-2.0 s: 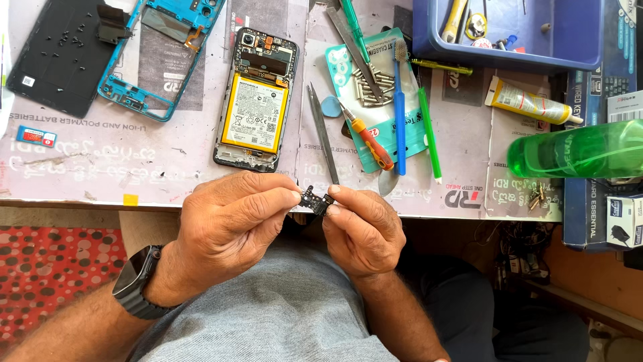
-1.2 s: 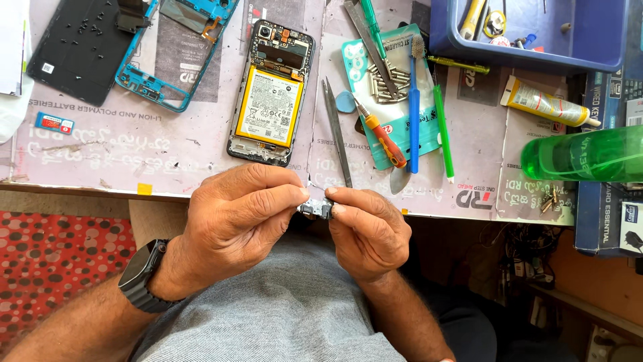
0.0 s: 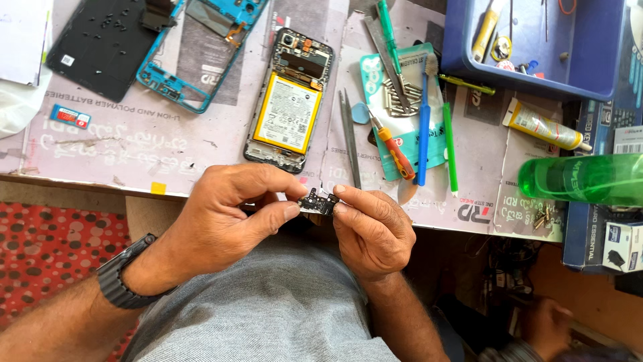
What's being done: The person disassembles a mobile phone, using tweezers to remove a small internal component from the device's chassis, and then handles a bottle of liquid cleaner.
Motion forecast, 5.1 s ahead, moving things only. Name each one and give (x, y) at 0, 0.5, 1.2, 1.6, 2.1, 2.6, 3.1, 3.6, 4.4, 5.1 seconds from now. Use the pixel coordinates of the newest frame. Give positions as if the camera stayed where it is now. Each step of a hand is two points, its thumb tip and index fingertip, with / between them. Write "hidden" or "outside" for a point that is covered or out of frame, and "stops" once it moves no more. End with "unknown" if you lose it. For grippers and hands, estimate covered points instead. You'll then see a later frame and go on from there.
small black circuit board: (318, 202) (221, 160) (263, 157) (282, 155) (281, 162) (277, 156) (291, 153) (292, 146) (290, 179) (292, 158)
metal tweezers: (350, 139) (350, 139) (350, 139) (350, 139) (341, 128) (331, 116) (342, 135) stops
left hand: (291, 211)/(299, 193) (195, 173)/(193, 160) (240, 164)/(241, 158) (266, 166)/(264, 160) (259, 171)/(261, 165) (253, 164)/(259, 156) (272, 160)/(274, 155) (270, 152)/(270, 147) (271, 186)/(278, 181) (274, 165)/(277, 159)
right hand: (330, 207)/(343, 208) (295, 184)/(311, 151) (315, 116)/(324, 95) (316, 197)/(326, 197) (297, 136)/(303, 107) (320, 125)/(319, 112) (351, 166)/(365, 155) (391, 170)/(398, 167) (353, 166)/(361, 166) (550, 184)/(579, 189)

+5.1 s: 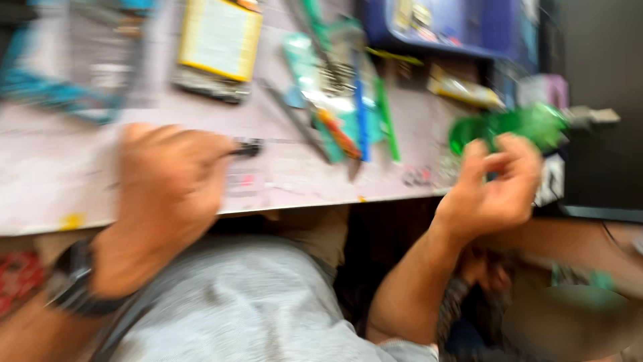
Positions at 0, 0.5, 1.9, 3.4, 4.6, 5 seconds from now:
small black circuit board: (247, 149) (249, 144) (257, 175) stops
green spray bottle: (517, 129) (548, 123) (348, 202) (345, 204) (472, 144) (472, 144)
left hand: (228, 159)/(231, 152) (241, 156)/(243, 150) (231, 143)/(236, 142) (240, 155)/(245, 149) (224, 134)/(210, 99) (210, 147)/(187, 115)
right hand: (480, 142)/(502, 143) (563, 98)/outside (315, 226)/(379, 168) (312, 224)/(378, 176) (488, 167)/(533, 175) (252, 67)/(266, 49)

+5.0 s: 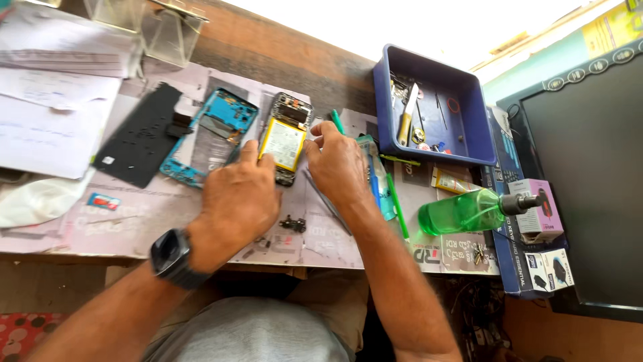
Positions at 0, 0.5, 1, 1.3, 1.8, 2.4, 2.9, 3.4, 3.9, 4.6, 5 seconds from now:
opened phone with yellow-edged battery: (285, 139) (271, 140) (276, 135) (295, 135) (266, 168) (249, 147) (247, 130) (257, 120) (256, 118) (245, 116) (240, 118)
left hand: (273, 189)/(262, 169) (276, 186)/(262, 149) (275, 196)/(268, 159) (271, 174)/(256, 133) (268, 178)/(292, 180) (231, 157)/(274, 159) (212, 146)/(269, 152) stops
right hand: (305, 141)/(314, 131) (281, 141)/(299, 125) (291, 129)/(294, 132) (310, 131)/(308, 134) (295, 186)/(287, 180) (292, 198)/(301, 188) (291, 201)/(294, 185) (277, 217)/(273, 178) (275, 217)/(274, 177) (280, 201)/(293, 177) (284, 198)/(293, 177)

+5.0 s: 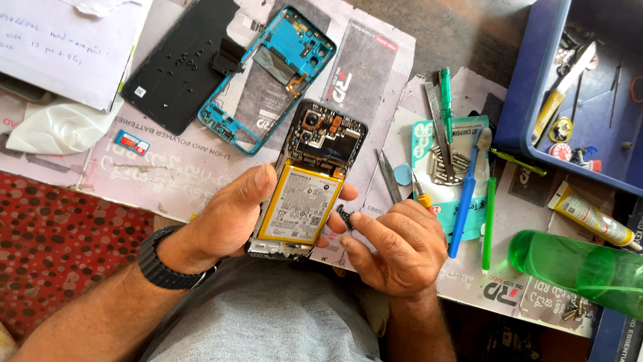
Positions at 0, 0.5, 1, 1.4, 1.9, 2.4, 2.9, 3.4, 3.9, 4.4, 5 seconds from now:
left hand: (262, 166)/(337, 172) (254, 163)/(331, 163) (256, 164)/(334, 163) (257, 163)/(333, 165) (259, 177)/(339, 177) (298, 212)/(334, 171) (296, 215)/(335, 174) (279, 226)/(334, 174) stops
right hand: (337, 233)/(357, 213) (346, 227)/(363, 218) (353, 222)/(367, 218) (357, 219)/(372, 215) stops

